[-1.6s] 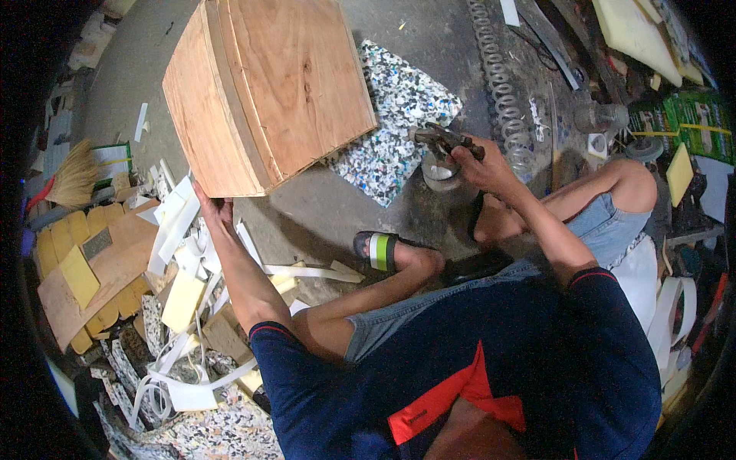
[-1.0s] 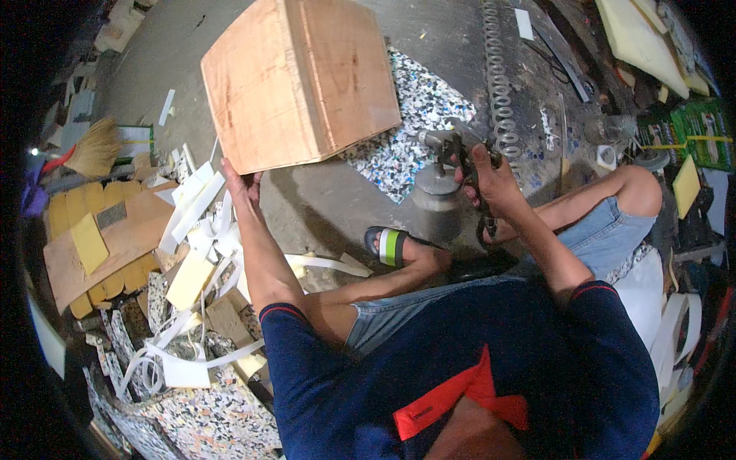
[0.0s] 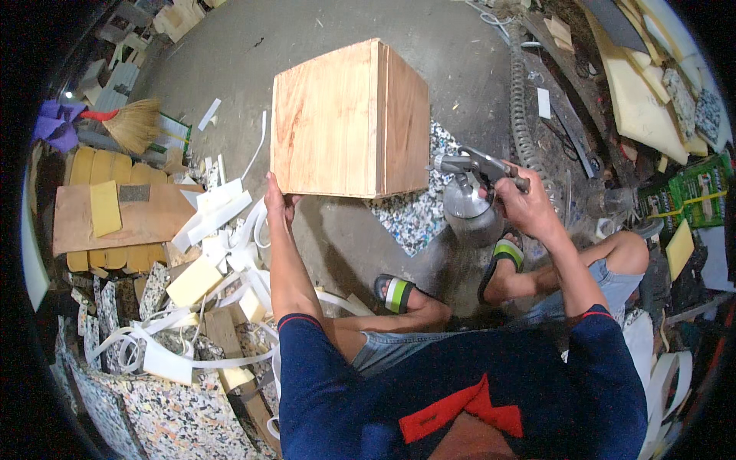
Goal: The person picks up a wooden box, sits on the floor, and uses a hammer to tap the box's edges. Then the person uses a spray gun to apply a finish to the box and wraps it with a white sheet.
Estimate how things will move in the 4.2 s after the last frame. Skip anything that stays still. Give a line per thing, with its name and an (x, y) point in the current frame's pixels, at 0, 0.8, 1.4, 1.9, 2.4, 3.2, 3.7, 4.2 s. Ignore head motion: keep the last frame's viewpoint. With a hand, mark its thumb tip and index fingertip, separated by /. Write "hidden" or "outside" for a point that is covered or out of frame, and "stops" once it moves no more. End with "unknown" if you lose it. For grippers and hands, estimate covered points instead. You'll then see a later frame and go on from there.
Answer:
plywood box: (348, 124) (343, 126) (343, 130) (341, 131) (338, 133) (347, 131) (353, 132) (369, 140)
metal spray gun with canister: (470, 195) (472, 216) (484, 181) (487, 179) (487, 223) (470, 243) (491, 182) (568, 135)
left hand: (270, 172)/(284, 170) (262, 176)/(276, 173) (259, 176)/(273, 174) (257, 178)/(271, 175) (255, 180)/(268, 178) (262, 176)/(276, 173) (267, 173)/(281, 170) (282, 160)/(291, 162)
right hand: (490, 178)/(487, 189) (491, 212)/(488, 212) (497, 172)/(495, 181) (496, 169)/(497, 175) (493, 209)/(495, 220) (500, 219)/(487, 238) (518, 145)/(507, 160) (578, 120)/(577, 122)

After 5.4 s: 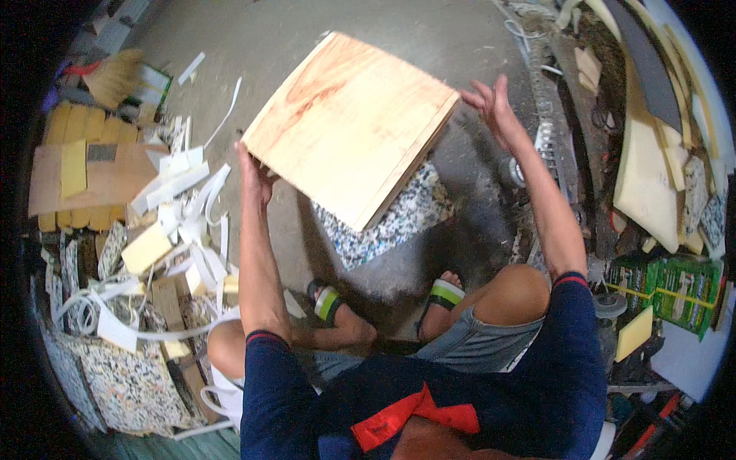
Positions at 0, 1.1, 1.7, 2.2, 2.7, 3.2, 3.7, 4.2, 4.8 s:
plywood box: (348, 132) (324, 159) (334, 182) (304, 186) (336, 150) (325, 158) stops
long white foam sheet: (227, 385) (227, 385) (227, 385) (227, 385) (227, 385) (227, 385) (227, 385) (241, 438) (162, 457)
left hand: (235, 142)/(256, 139) (146, 102)/(197, 64) (224, 91)/(259, 82) (146, 95)/(198, 72) (231, 96)/(260, 100) (137, 289)/(138, 278) (245, 374)/(259, 359) (229, 386)/(229, 372) outside/(120, 436)
right hand: (506, 80)/(474, 83) (635, 63)/(505, 16) (532, 233)/(486, 180) (584, 247)/(509, 156) (496, 159)/(466, 141) (474, 166)/(477, 163) (390, 311)/(400, 305) (361, 315)/(369, 308) (250, 392)/(258, 376)

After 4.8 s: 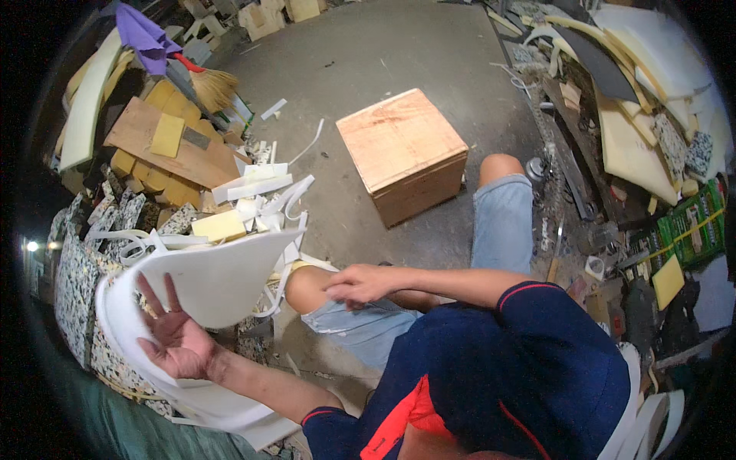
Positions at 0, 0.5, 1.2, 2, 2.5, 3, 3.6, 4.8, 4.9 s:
long white foam sheet: (195, 299) (221, 283) (131, 353) (119, 277) (126, 308) (162, 275) (447, 230) (427, 219) (427, 217)
left hand: (139, 339)/(130, 300) (157, 434)/(149, 412) (178, 367)/(142, 420) (96, 340)/(85, 323) (117, 359)/(115, 342) (129, 369)/(118, 360) (396, 234)/(389, 229) (354, 194)/(353, 209) (358, 194)/(360, 207)
right hand: (328, 296)/(336, 296) (292, 215)/(281, 212) (160, 99)/(169, 88) (157, 239)/(146, 144) (174, 251)/(166, 186) (264, 87)/(239, 101) (536, 217)/(525, 201) (477, 160)/(472, 160) (478, 158)/(473, 159)

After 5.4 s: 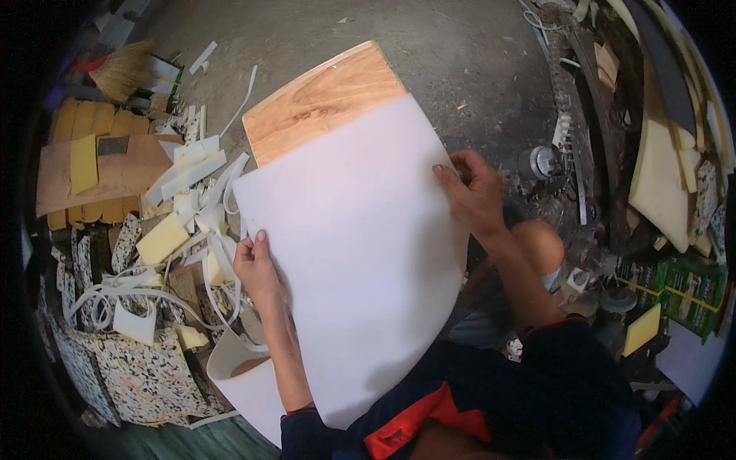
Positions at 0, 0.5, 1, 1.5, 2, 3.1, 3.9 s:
long white foam sheet: (357, 247) (352, 230) (351, 227) (353, 228) (359, 224) (358, 248) (368, 248)
left hand: (258, 231)/(263, 240) (254, 226)/(257, 235) (255, 221)/(257, 231) (260, 220)/(262, 230) (257, 219)/(258, 229) (264, 219)/(271, 228) (261, 184)/(271, 201)
right hand: (438, 171)/(444, 167) (428, 155)/(439, 157) (428, 156)/(439, 157) (425, 154)/(440, 152) (437, 192)/(452, 184) (406, 169)/(428, 127) (359, 176)/(359, 126)

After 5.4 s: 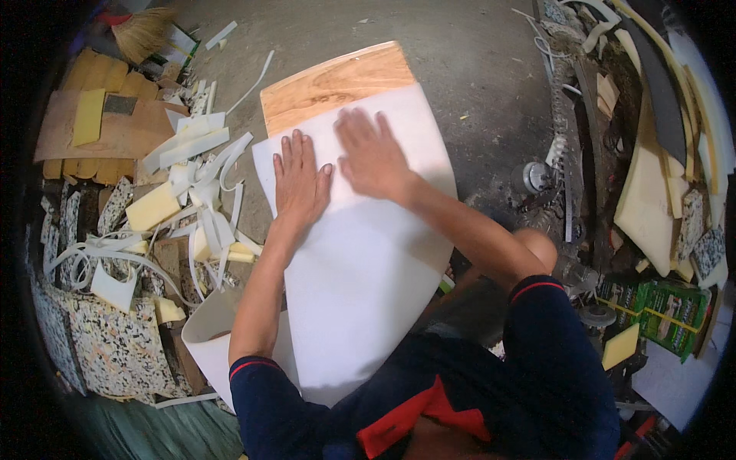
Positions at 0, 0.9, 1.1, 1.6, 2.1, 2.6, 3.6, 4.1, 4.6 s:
plywood box: (337, 90) (337, 90) (337, 90) (337, 90) (337, 90) (337, 90) (334, 83) (377, 189) (376, 198)
long white foam sheet: (359, 236) (358, 263) (354, 266) (357, 265) (358, 261) (354, 244) (339, 222) (264, 214) (263, 223)
left hand: (326, 167)/(303, 138) (302, 259)/(302, 266) (303, 266)/(301, 277) (291, 209)/(295, 220) (286, 220)/(289, 229) (330, 181)/(307, 148) (230, 190)/(251, 175) (188, 154)/(234, 131) (193, 274)/(229, 255)
right hand: (347, 152)/(354, 114) (318, 210)/(316, 162) (318, 215)/(314, 165) (322, 211)/(316, 163) (308, 211)/(307, 163) (352, 141)/(368, 107) (472, 122)/(440, 121) (462, 79)/(430, 82) (436, 202)/(428, 195)

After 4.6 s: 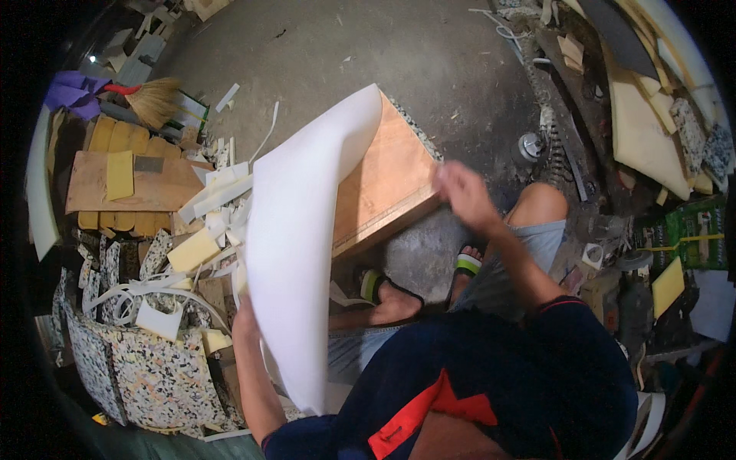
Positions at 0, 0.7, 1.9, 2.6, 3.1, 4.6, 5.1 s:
long white foam sheet: (297, 230) (263, 262) (387, 269) (406, 280) (389, 259) (391, 236) (391, 237)
left hand: (237, 277)/(270, 265) (254, 339)/(257, 317) (369, 380)/(369, 365) (363, 384)/(354, 363) (375, 378)/(371, 373) (342, 300)/(339, 295) (343, 301)/(340, 295)
right hand: (435, 175)/(429, 175) (285, 256)/(288, 254) (496, 297)/(487, 286) (555, 245)/(495, 250) (448, 238)/(444, 238) (468, 245)/(467, 253) (468, 243)/(466, 249)

